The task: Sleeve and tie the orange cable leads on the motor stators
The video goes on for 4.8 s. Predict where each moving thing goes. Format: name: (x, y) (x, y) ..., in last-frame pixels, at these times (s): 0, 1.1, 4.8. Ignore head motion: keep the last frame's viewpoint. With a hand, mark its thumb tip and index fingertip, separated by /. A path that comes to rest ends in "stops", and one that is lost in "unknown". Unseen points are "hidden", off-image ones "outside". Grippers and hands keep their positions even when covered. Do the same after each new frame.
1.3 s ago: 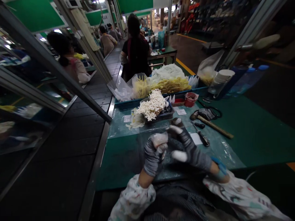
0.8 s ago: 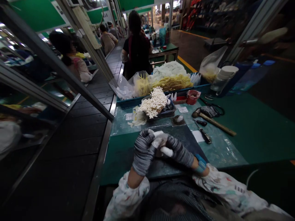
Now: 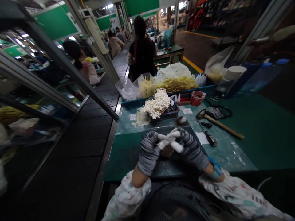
left hand: (166, 138)/(166, 139) (174, 149)/(170, 139) (141, 103)/(143, 98)
right hand: (171, 140)/(168, 137) (169, 136)/(172, 141) (151, 99)/(144, 96)

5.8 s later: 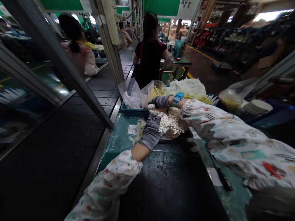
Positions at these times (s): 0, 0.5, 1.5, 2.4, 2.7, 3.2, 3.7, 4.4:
plastic-wrapped swab pack: (156, 110) (160, 108) (159, 108) (159, 108) (159, 108) (159, 108) (159, 108) (163, 108)
left hand: (164, 127)/(162, 113) (161, 142)/(155, 119) (169, 153)/(160, 134) (164, 150)/(156, 128) (165, 140)/(160, 123) (167, 152)/(158, 133) (152, 108)/(150, 98) (158, 108)/(162, 105)
right hand: (144, 95)/(146, 94) (160, 107)/(153, 105) (182, 127)/(178, 114) (186, 140)/(186, 125) (181, 147)/(187, 133) (192, 147)/(197, 134) (189, 150)/(193, 137) (188, 151)/(188, 139)

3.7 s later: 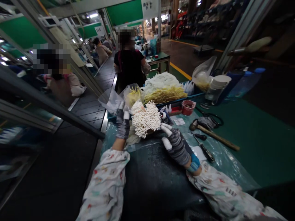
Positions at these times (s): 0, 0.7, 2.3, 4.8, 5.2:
small white glue bottle: hidden hidden hidden (182, 164) (175, 163)
left hand: (128, 111)/(125, 103) (134, 108)/(138, 105) (135, 139)/(137, 135) (186, 172)/(182, 153) (181, 169)/(179, 161)
right hand: (164, 137)/(161, 125) (164, 138)/(159, 128) (182, 117)/(181, 114) (182, 164)/(178, 163) (187, 144)/(184, 143)

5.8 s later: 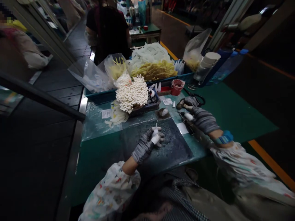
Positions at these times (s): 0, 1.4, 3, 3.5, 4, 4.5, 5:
black-handled screwdriver: hidden (171, 155) (179, 128) (172, 126) stops
small black snips: (185, 114) (185, 114) (185, 114) (183, 114) (174, 129) (166, 135) (165, 135)
left hand: (162, 134)/(160, 129) (165, 141)/(165, 136) (164, 141)/(163, 135) (161, 141)/(162, 133) (162, 137)/(162, 135) stops

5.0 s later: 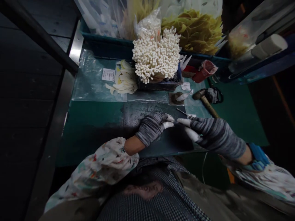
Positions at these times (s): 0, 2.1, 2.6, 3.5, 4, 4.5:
small black snips: (179, 123) hidden hidden (216, 106) (198, 106) (211, 102)
left hand: (172, 124)/(175, 122) (174, 122)/(176, 120) (173, 122)/(174, 120) (169, 122)/(173, 122) (166, 108)/(164, 102) (161, 101)/(158, 98)

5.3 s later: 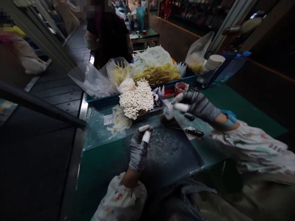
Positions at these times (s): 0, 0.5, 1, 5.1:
small white glue bottle: (169, 111) (168, 91) hidden hidden
left hand: (150, 130)/(149, 128) (151, 132)/(152, 130) (153, 133)/(154, 131) (68, 129)/(62, 128)
right hand: (173, 105)/(172, 104) (164, 88)/(167, 88) (173, 101)/(175, 99) unknown

